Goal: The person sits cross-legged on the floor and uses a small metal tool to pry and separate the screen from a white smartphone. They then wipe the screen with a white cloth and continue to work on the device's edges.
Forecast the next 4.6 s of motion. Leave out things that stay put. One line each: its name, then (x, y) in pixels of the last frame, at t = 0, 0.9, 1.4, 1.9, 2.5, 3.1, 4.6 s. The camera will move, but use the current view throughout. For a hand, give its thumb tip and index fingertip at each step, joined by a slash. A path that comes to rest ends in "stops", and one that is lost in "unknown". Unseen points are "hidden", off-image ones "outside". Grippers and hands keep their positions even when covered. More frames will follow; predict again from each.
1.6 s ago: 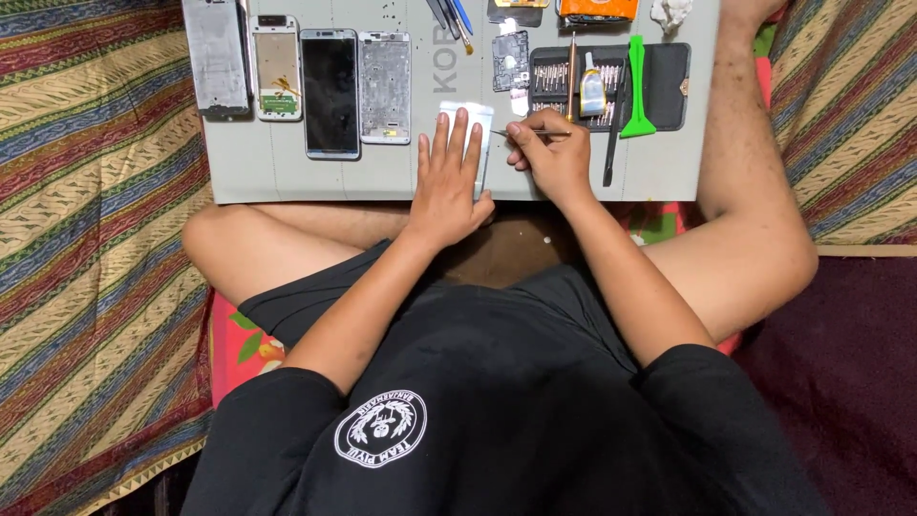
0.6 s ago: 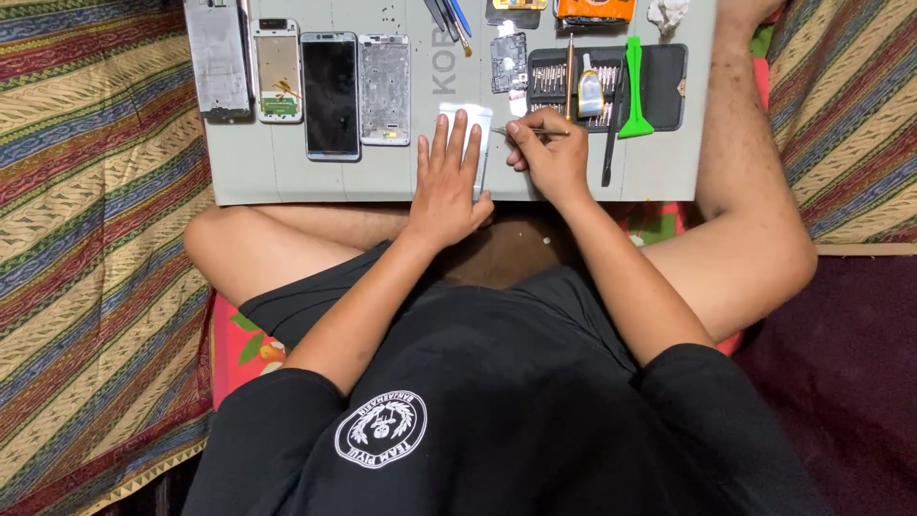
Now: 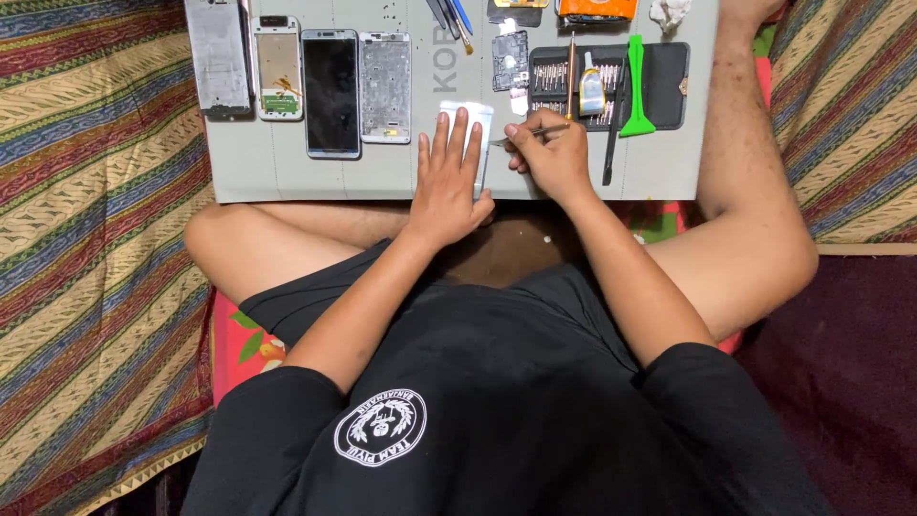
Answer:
left hand: (485, 192)/(479, 123) (485, 193)/(478, 122) (485, 194)/(479, 123) (485, 193)/(479, 122) (485, 193)/(480, 122) (484, 189)/(483, 125) (481, 170)/(471, 120)
right hand: (510, 127)/(512, 138) (511, 125)/(510, 134) (508, 129)/(510, 140) (509, 130)/(512, 139) (513, 123)/(512, 133) (518, 118)/(516, 122) (521, 120)/(516, 108)

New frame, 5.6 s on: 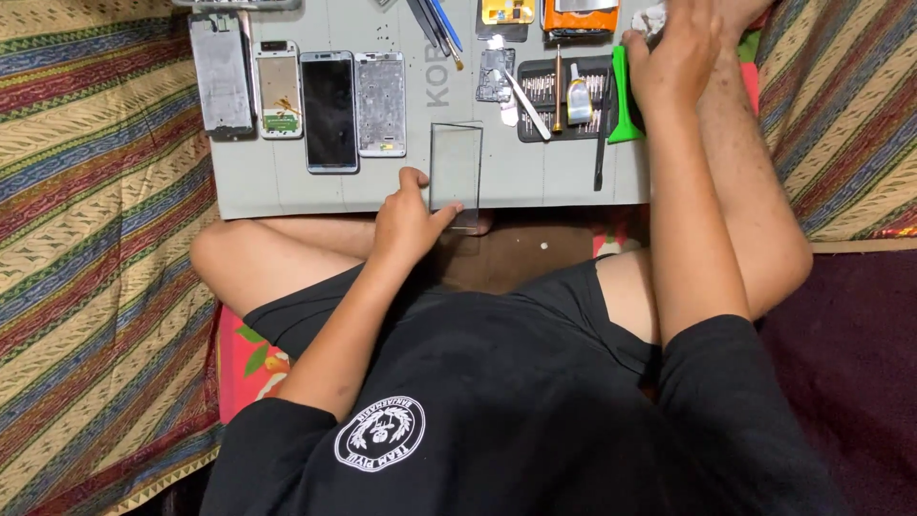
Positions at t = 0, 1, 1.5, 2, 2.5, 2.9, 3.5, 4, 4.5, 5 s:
clear phone screen glass: (456, 178) (475, 147) (465, 157) (428, 118) (490, 179) (455, 142) (474, 173) (428, 122) (456, 163) (459, 178)
crumpled white cloth: (651, 22) (534, 107) (523, 126) (512, 155) (554, 99) (521, 142) (533, 123) (510, 170) (514, 145) (518, 133)
left hand: (454, 206)/(418, 182) (476, 179)/(479, 173) (479, 157)/(485, 165) (439, 109)/(449, 123) (509, 183)/(506, 185) (470, 134)/(474, 144) (492, 174)/(491, 181) (445, 117)/(453, 132) (471, 161)/(474, 175) (480, 181)/(477, 192)
right hand: (637, 37)/outside (517, 108)/(512, 108) (506, 132)/(501, 128) (490, 166)/(489, 172) (532, 99)/(525, 102) (504, 148)/(498, 147) (513, 130)/(507, 132) (492, 177)/(494, 181) (498, 151)/(492, 146) (498, 138)/(495, 144)

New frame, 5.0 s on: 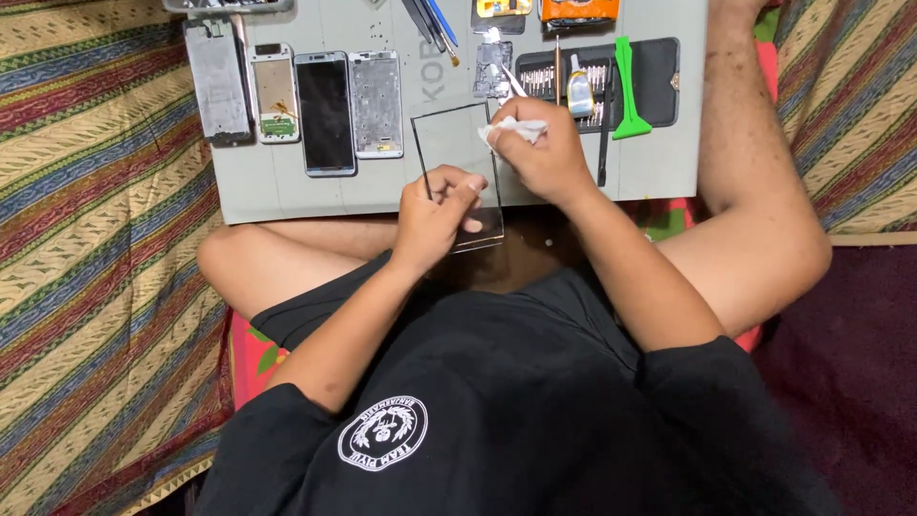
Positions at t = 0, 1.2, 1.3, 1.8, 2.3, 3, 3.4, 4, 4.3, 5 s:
clear phone screen glass: (458, 176) (433, 127) (451, 146) (443, 131) (443, 128) (450, 125) (446, 121) (424, 117) (416, 103) (442, 117)
crumpled white cloth: (514, 130) (507, 162) (514, 150) (583, 96) (651, 59) (530, 130) (524, 141) (510, 165) (505, 174) (630, 37)
left hand: (479, 179)/(476, 190) (451, 125)/(459, 139) (467, 144)/(472, 156) (457, 132)/(464, 141) (459, 131)/(467, 141) (467, 128)/(472, 137) (469, 127)/(468, 143) (445, 111)/(451, 129) (429, 95)/(441, 107) (452, 114)/(464, 125)
right hand: (495, 136)/(492, 141) (488, 169)/(493, 174) (497, 161)/(500, 165) (565, 105)/(566, 87) (653, 64)/(641, 41) (513, 142)/(507, 121) (507, 150)/(502, 136) (498, 175)/(487, 172) (495, 184)/(493, 176) (627, 50)/(645, 10)

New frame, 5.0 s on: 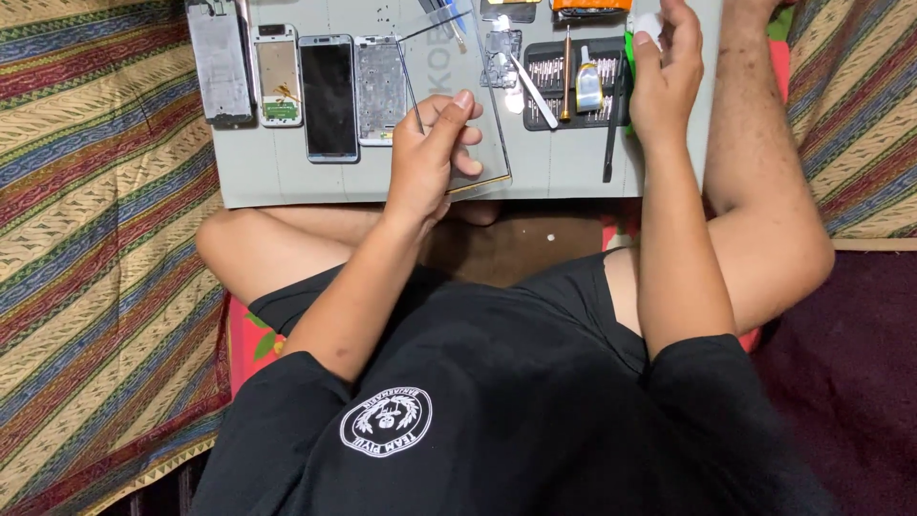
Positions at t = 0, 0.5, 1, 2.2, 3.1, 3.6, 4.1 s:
clear phone screen glass: (453, 103) (451, 138) (462, 143) (460, 131) stops
metal tweezers: (534, 93) (534, 93) (525, 76) (523, 146) stops
left hand: (464, 100)/(475, 112) (464, 141)/(446, 128) (471, 162)/(432, 115) (469, 173)/(471, 113) stops
right hand: (643, 42)/(663, 1) (540, 95)/(550, 78) (536, 86)/(535, 80) (511, 145)/(511, 138) stops

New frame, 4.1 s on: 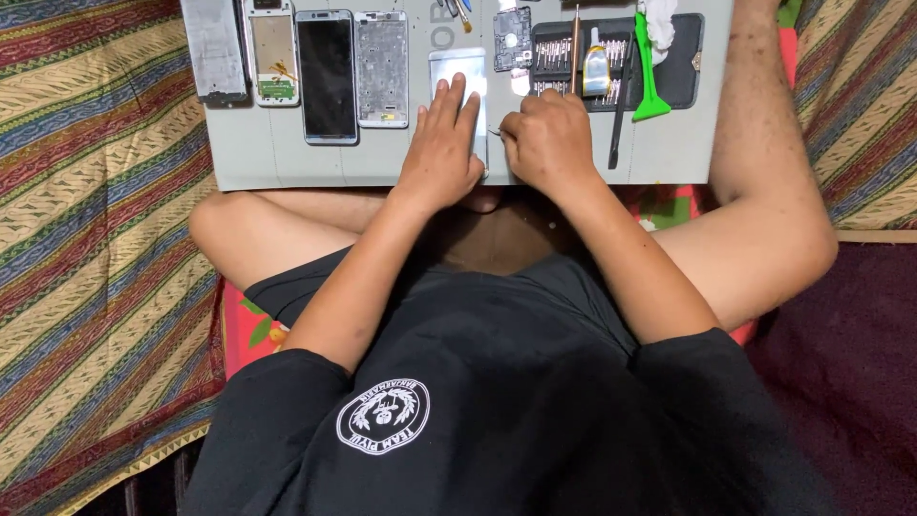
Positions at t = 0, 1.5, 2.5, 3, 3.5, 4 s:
metal tweezers: (523, 132) (550, 72) (603, 30) (608, 48) stops
dark phone motherboard cover: (512, 39) (512, 39) (512, 39) (512, 48) (505, 76) (524, 47)
left hand: (469, 158)/(470, 96) (468, 160)/(472, 98) (467, 162)/(486, 112) stops
right hand: (511, 130)/(511, 129) (534, 103)/(538, 72) (575, 56)/(591, 30) (503, 111)/(526, 107) (507, 106)/(509, 100) (528, 78)/(531, 71)

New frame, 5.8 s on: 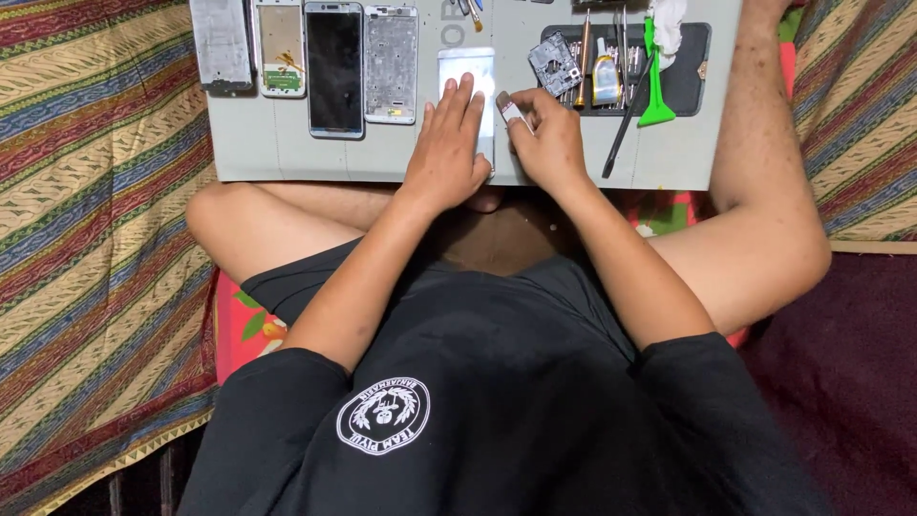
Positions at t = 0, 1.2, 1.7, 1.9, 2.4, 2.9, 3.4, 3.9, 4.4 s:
flat metal pry blade: (513, 113) (512, 111) (512, 91) (508, 90) (503, 76) (502, 74) (505, 67) (500, 79) (520, 117)
right hand: (519, 123)/(514, 105) (517, 122)/(510, 100) (513, 98)/(512, 77) (514, 100)/(511, 80) (511, 87)/(510, 66) (512, 86)/(511, 66) (511, 77)/(511, 56) (511, 90)/(511, 69) (535, 130)/(531, 106)

